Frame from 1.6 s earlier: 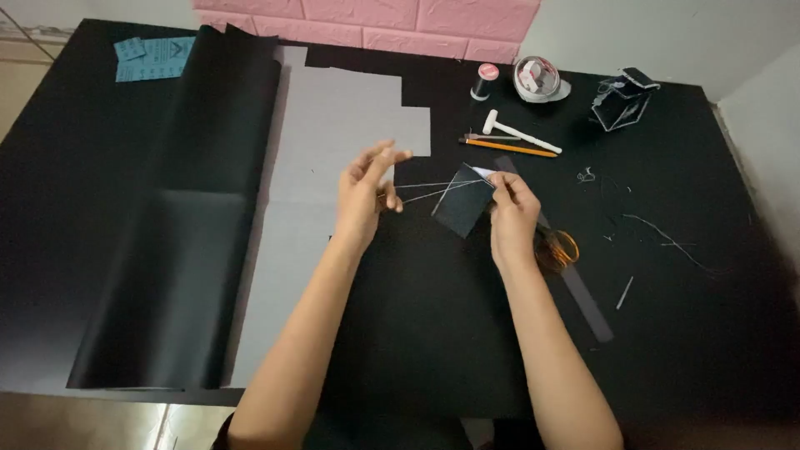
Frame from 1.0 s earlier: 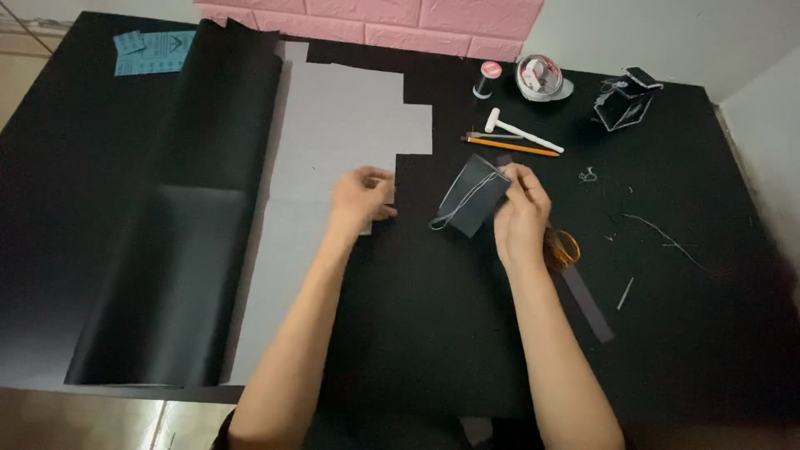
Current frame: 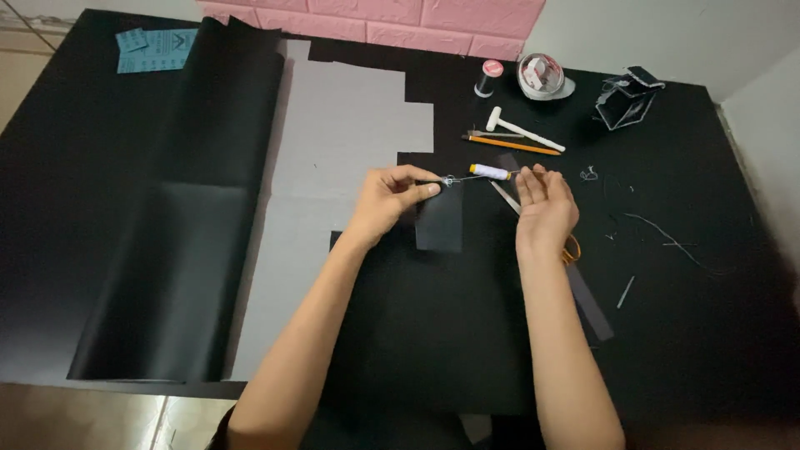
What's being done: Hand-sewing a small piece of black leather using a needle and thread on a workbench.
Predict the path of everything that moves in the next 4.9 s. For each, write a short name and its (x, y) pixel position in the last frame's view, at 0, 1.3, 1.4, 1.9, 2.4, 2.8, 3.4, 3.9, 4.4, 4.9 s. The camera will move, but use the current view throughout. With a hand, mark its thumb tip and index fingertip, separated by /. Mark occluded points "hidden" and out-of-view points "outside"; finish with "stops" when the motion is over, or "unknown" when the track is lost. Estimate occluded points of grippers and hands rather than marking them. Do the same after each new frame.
small black leather piece: (439, 216) (436, 214) (436, 215) (434, 212) (435, 215) (423, 209) (438, 220) (432, 215) (434, 229) (423, 209)
needle with white thread: (481, 177) (457, 184) (457, 184) (456, 181) (452, 190) (441, 189) (458, 187) (454, 189) (440, 203) (431, 186)
left hand: (440, 190)/(439, 180) (440, 188)/(441, 176) (440, 188)/(440, 177) (438, 186)/(439, 175) (438, 192)/(441, 181) (422, 178)/(425, 169) (452, 200)/(451, 191) (438, 183)/(439, 181) (448, 194)/(448, 191) (415, 164)/(417, 169)
right hand: (558, 173)/(547, 175) (464, 183)/(466, 186) (463, 184)/(466, 188) (467, 183)/(471, 184) (454, 190)/(458, 195) (445, 198)/(448, 202) (466, 184)/(461, 185) (502, 170)/(491, 177) (444, 201)/(443, 191) (441, 208)/(438, 208)

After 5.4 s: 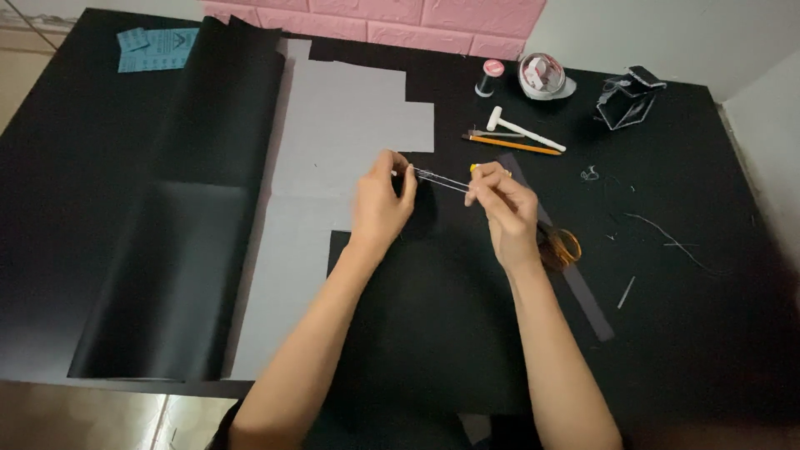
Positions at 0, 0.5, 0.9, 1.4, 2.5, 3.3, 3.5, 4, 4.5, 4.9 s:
small black leather piece: (419, 200) (404, 194) (416, 204) (406, 188) (427, 210) (456, 186) (424, 184) (400, 180) (400, 179) (410, 189)
needle with white thread: (441, 180) (428, 183) (441, 185) (415, 182) (431, 194) (436, 173) (439, 166) (457, 162) (470, 157) (462, 174)
left hand: (408, 167)/(406, 169) (392, 156)/(392, 151) (416, 168)/(411, 171) (387, 144)/(401, 156) (440, 174)/(453, 182) (393, 156)/(411, 136) (373, 147)/(387, 156) (372, 145)/(388, 135) (382, 142)/(395, 140) (400, 148)/(420, 153)
right hand: (475, 183)/(470, 201) (452, 196)/(452, 215) (467, 185)/(459, 196) (468, 181)/(452, 178) (436, 204)/(438, 197) (488, 183)/(487, 176) (489, 178)/(491, 173) (520, 169)/(523, 163) (542, 162)/(541, 164) (544, 161)/(545, 163)

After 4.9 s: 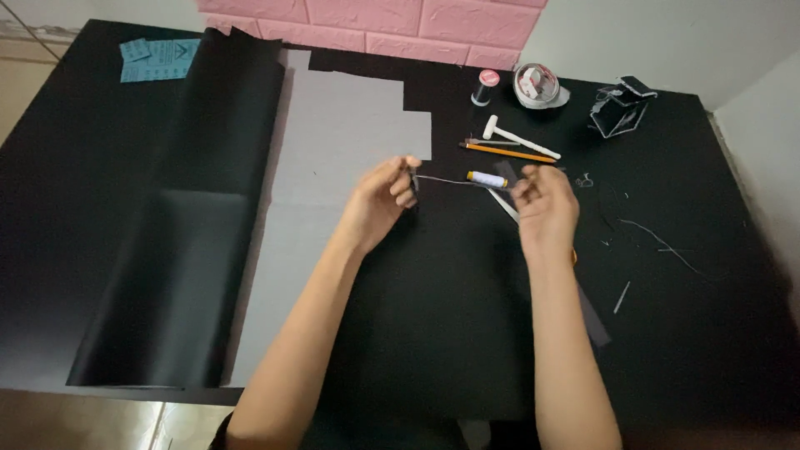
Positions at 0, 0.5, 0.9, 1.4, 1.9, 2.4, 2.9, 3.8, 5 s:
small black leather piece: (410, 198) (439, 202) (461, 193) (483, 185) (420, 193) (421, 195) (435, 202) (439, 208) (419, 220)
needle with white thread: (460, 183) (444, 200) (446, 193) (449, 188) (480, 189) (486, 191) (512, 201) (495, 219) (492, 215)
left hand: (399, 157)/(419, 162) (409, 178)/(420, 181) (387, 160)/(380, 187) (419, 184)/(425, 183) (418, 177)/(415, 175) (420, 193)/(421, 174) (421, 204)/(425, 185) (437, 205)/(450, 189) (439, 198)/(432, 202)
right hand: (540, 170)/(541, 171) (458, 211)/(458, 213) (472, 202)/(477, 202) (510, 177)/(510, 176) (570, 169)/(565, 167) (577, 169)/(573, 167) (611, 183)/(609, 182) (557, 181)/(558, 174) (575, 161)/(544, 163)

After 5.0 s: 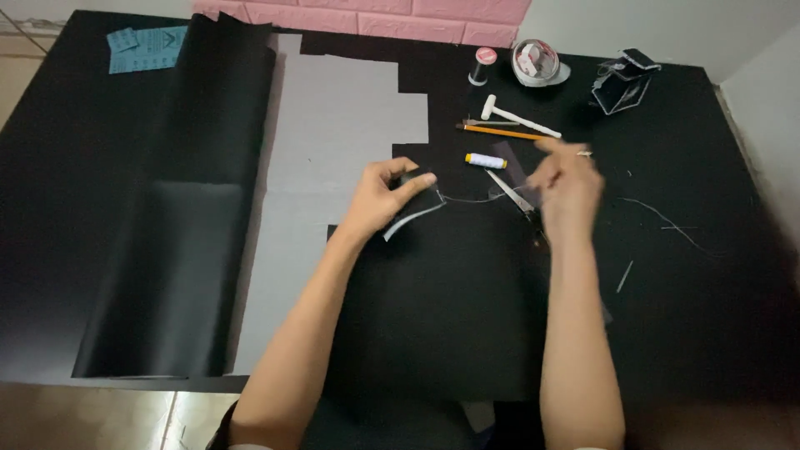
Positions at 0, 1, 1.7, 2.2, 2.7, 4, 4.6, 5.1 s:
small black leather piece: (415, 205) (421, 199) (421, 193) (428, 200) (428, 198) (402, 192) (417, 205) (415, 233)
needle with white thread: (490, 198) (485, 210) (464, 204) (449, 175) (476, 185) (528, 176) (537, 191) (542, 201)
left hand: (435, 181)/(428, 185) (438, 180)/(432, 169) (430, 169)/(434, 160) (442, 180)/(448, 167) (424, 169)/(432, 167) (403, 170)/(412, 174) (437, 205)/(434, 199) (434, 229)/(444, 199)
right hand: (574, 138)/(543, 142) (545, 149)/(516, 142) (485, 164)/(472, 172) (448, 175)/(448, 171) (479, 169)/(476, 167) (653, 164)/(667, 154) (674, 165)/(681, 158) (667, 155)/(683, 148)

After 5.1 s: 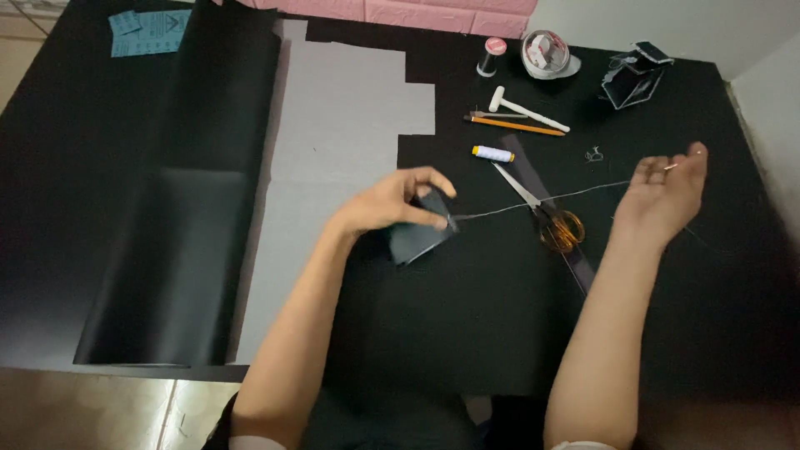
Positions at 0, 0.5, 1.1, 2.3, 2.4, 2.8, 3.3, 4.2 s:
small black leather piece: (422, 229) (426, 191) (433, 193) (437, 196) (437, 196) (438, 206) (433, 212) (429, 216)
needle with white thread: (550, 199) (452, 168) (457, 171) (459, 178) (459, 178) (457, 185) stops
left hand: (442, 225)/(453, 194) (444, 173)/(440, 157) (448, 174)/(445, 156) (450, 176)/(447, 155) (452, 177)/(449, 156) (444, 187)/(444, 166) (440, 185)/(444, 160) (437, 189)/(438, 163)
right hand: (681, 154)/(698, 147) (454, 169)/(455, 175) (461, 164)/(463, 171) (462, 168)/(462, 176) (462, 169)/(462, 177) (460, 172)/(463, 183) (454, 180)/(455, 182) (453, 186)/(450, 185)

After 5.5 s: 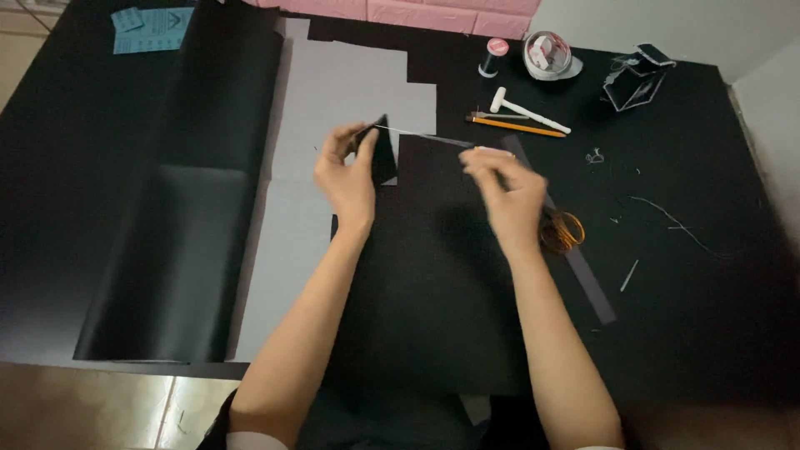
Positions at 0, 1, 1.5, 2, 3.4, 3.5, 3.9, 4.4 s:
small black leather piece: (380, 153) (425, 166) (438, 186) stops
needle with white thread: (428, 135) (444, 188) (451, 169) (453, 165) (452, 164) (453, 162) stops
left hand: (376, 131)/(365, 125) (426, 146)/(421, 136) (446, 159)/(443, 150) (449, 165)/(450, 154) (448, 167)/(453, 156) (449, 168)/(456, 155) (454, 173)/(461, 160) (455, 173)/(460, 160)
right hand: (472, 162)/(465, 170) (462, 170)/(459, 162) (455, 172)/(451, 167) (460, 174)/(451, 170) (459, 170)/(455, 188) stops

